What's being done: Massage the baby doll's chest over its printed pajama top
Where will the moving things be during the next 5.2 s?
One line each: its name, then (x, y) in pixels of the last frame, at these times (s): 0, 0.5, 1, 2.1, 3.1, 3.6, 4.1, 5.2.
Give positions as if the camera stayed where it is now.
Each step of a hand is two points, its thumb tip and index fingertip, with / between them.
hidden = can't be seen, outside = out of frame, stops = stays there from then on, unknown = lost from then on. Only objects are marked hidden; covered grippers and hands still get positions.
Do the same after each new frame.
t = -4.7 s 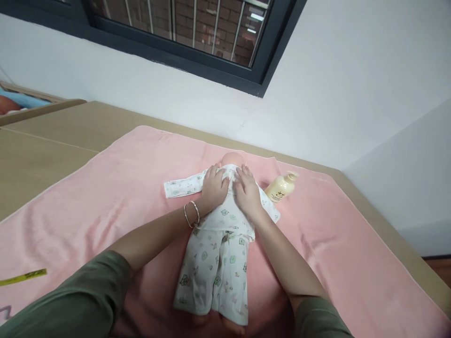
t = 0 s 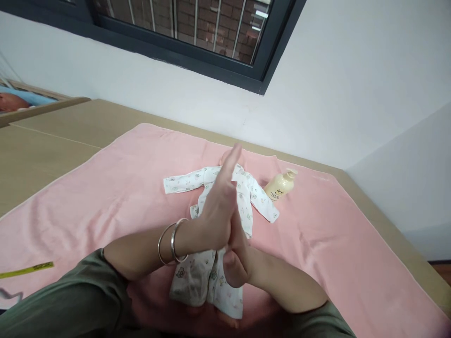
left hand: (232, 185)/(242, 144) (224, 150)/(231, 152) (221, 162)/(226, 167) (221, 165)/(227, 168) (234, 185)/(231, 172) (233, 177)/(232, 167) (229, 174)/(225, 166) (231, 179)/(227, 167)
right hand: (213, 261)/(229, 197) (228, 184)/(219, 170) (230, 177)/(230, 167) (229, 178)/(232, 169) (240, 176)/(239, 171) (238, 179)/(234, 176) (235, 180)/(234, 177) (238, 175)/(233, 176)

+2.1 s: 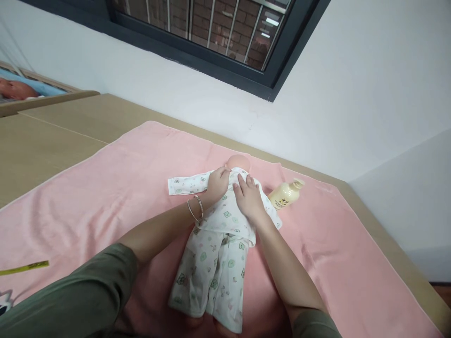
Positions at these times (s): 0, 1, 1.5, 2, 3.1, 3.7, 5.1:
left hand: (227, 170)/(233, 174) (240, 191)/(237, 177) (239, 183)/(238, 172) (234, 179)/(231, 171) (236, 185)/(233, 172) (235, 183)/(233, 174) (232, 181)/(233, 175)
right hand: (234, 184)/(238, 175) (245, 182)/(244, 177) (244, 186)/(239, 182) (241, 186)/(240, 182) (244, 181)/(238, 182) (244, 183)/(238, 184) (234, 189)/(238, 178)

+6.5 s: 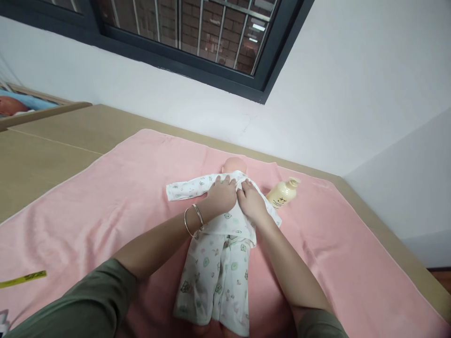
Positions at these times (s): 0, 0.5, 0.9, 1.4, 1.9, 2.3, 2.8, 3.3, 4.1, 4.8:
left hand: (234, 191)/(236, 183) (231, 183)/(231, 181) (232, 181)/(233, 175) (234, 188)/(237, 181) (229, 194)/(233, 186) (228, 184)/(230, 181) (229, 187)/(234, 187) (229, 190)/(233, 192) (233, 189)/(236, 180) (226, 188)/(230, 180)
right hand: (240, 188)/(239, 182) (231, 197)/(234, 185) (240, 186)/(236, 177) (239, 188)/(236, 178) unknown

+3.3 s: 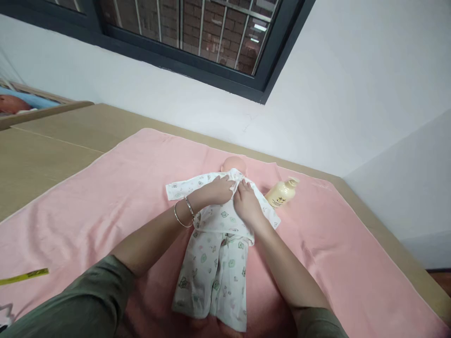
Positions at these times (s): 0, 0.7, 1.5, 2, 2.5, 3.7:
left hand: (228, 190)/(232, 192) (232, 188)/(236, 179) (225, 187)/(230, 180) (249, 183)/(258, 174) (271, 166)/(278, 172) (237, 181)/(257, 185)
right hand: (236, 190)/(235, 180) (241, 185)/(239, 174) (234, 186)/(236, 172) (280, 183)/(277, 166) (296, 183)/(290, 172) (280, 182)/(283, 173)

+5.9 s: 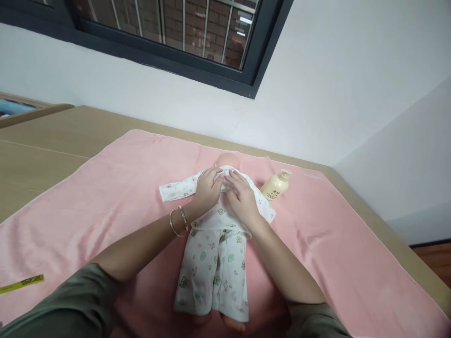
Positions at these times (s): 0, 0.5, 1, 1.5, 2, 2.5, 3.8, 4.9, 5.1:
left hand: (220, 173)/(223, 171) (218, 180)/(222, 174) (217, 181)/(222, 175) (221, 179)/(222, 170) (223, 186)/(224, 176) (225, 190)/(224, 179) (224, 182)/(226, 178) (227, 189)/(229, 179) (224, 181)/(227, 174)
right hand: (227, 189)/(219, 177) (226, 187)/(232, 176) (223, 190)/(223, 176) (228, 187)/(232, 177) (232, 183)/(235, 175) (236, 180)/(238, 173) (230, 185)/(231, 178) (232, 179)/(230, 173) (229, 188)/(232, 177)

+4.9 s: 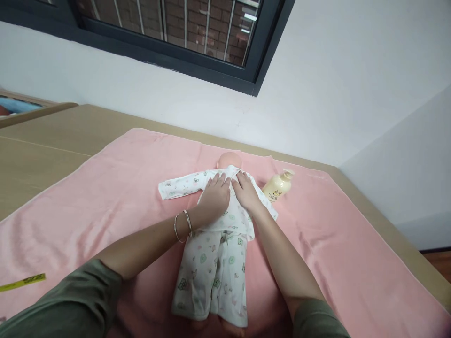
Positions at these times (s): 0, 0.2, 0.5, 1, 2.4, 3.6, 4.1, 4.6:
baby doll in printed pajamas: (219, 229) (217, 230) (219, 229) (215, 230) (217, 230) (223, 223) (188, 224) hidden
left hand: (227, 188)/(229, 178) (224, 180)/(227, 174) (223, 179)/(226, 171) (223, 177)/(226, 172) (224, 182)/(224, 173) (213, 190)/(207, 176) outside/(89, 336) (43, 326)/outside
right hand: (232, 178)/(231, 172) (229, 187)/(232, 176) (233, 179)/(232, 172) (228, 188)/(232, 177) (234, 183)/(232, 177) (225, 183)/(225, 172) unknown

